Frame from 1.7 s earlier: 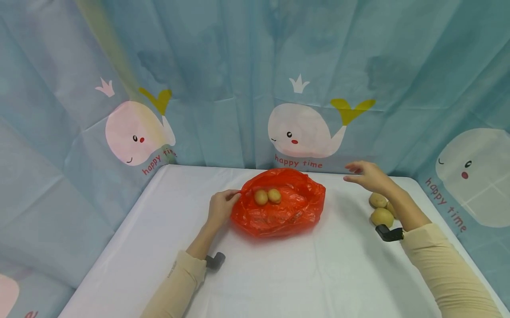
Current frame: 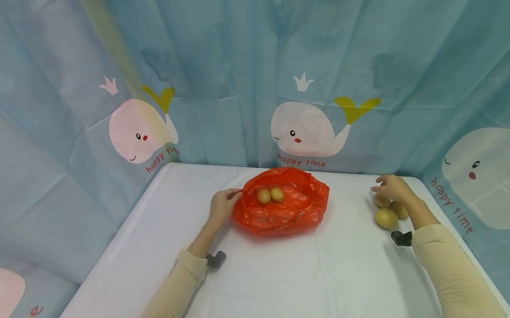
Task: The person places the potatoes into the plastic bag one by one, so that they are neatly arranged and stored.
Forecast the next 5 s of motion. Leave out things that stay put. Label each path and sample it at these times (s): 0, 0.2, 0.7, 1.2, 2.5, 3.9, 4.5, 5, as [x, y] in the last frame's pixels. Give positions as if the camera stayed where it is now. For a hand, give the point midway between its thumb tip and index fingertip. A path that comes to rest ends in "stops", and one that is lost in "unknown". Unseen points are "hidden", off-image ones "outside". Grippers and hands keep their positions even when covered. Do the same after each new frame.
yellow potato: [382, 201] [382, 201] [382, 201] [380, 200] [378, 197] [363, 186] [354, 182] [346, 180]
right hand: [372, 187] [375, 189] [378, 195] [379, 196] [375, 193] [356, 185] [346, 181] [339, 180]

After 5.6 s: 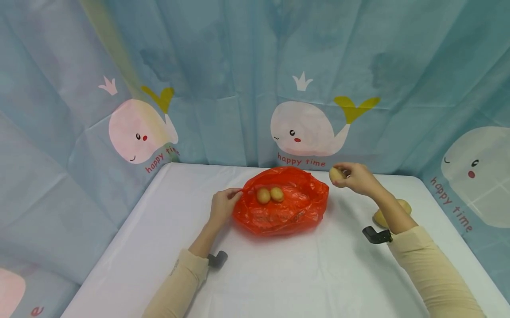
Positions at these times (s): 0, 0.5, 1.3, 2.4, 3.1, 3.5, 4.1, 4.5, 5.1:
yellow potato: [337, 176] [324, 174] [308, 176] [292, 186] [289, 191] stops
right hand: [330, 176] [318, 175] [300, 176] [283, 188] [280, 191] [280, 192] [282, 188] [289, 187] [311, 187]

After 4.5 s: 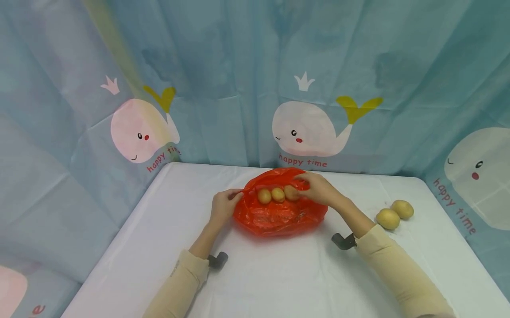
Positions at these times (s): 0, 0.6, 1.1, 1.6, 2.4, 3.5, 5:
right hand: [291, 187] [313, 187] [333, 189] [351, 194] [371, 206] [382, 215] [382, 216]

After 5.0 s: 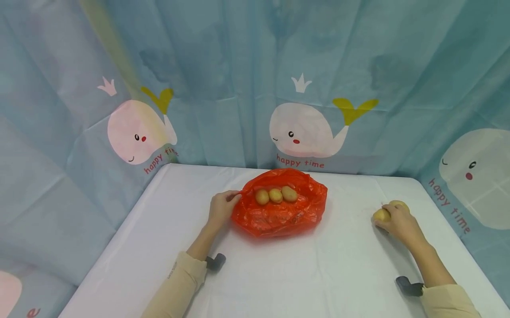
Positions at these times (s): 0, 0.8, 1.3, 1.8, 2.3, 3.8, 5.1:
yellow potato: [382, 217] [383, 217] [380, 216] [377, 213] [371, 209] [341, 196] [301, 185]
right hand: [378, 216] [379, 215] [375, 214] [371, 213] [365, 208] [333, 195] [292, 185]

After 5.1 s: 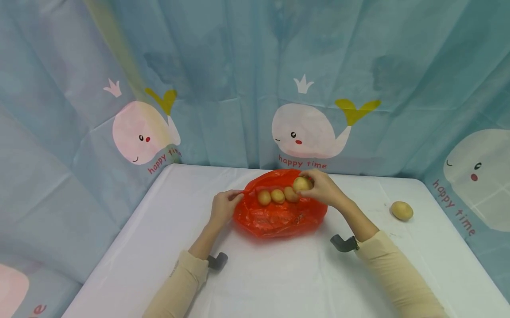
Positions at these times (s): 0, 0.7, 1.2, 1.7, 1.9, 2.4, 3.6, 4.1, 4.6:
yellow potato: [303, 185] [280, 192] [270, 202] [265, 211] [263, 212] stops
right hand: [294, 185] [271, 193] [260, 202] [253, 210] [253, 212] [252, 213] [261, 210] [272, 203] [288, 199]

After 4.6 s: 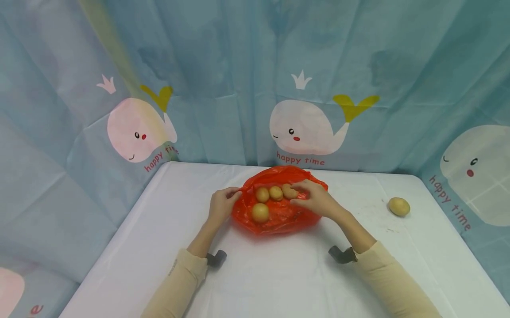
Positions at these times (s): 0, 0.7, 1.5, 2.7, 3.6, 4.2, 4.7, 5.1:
right hand: [286, 196] [306, 192] [337, 184] [373, 191] [388, 196] [397, 202] stops

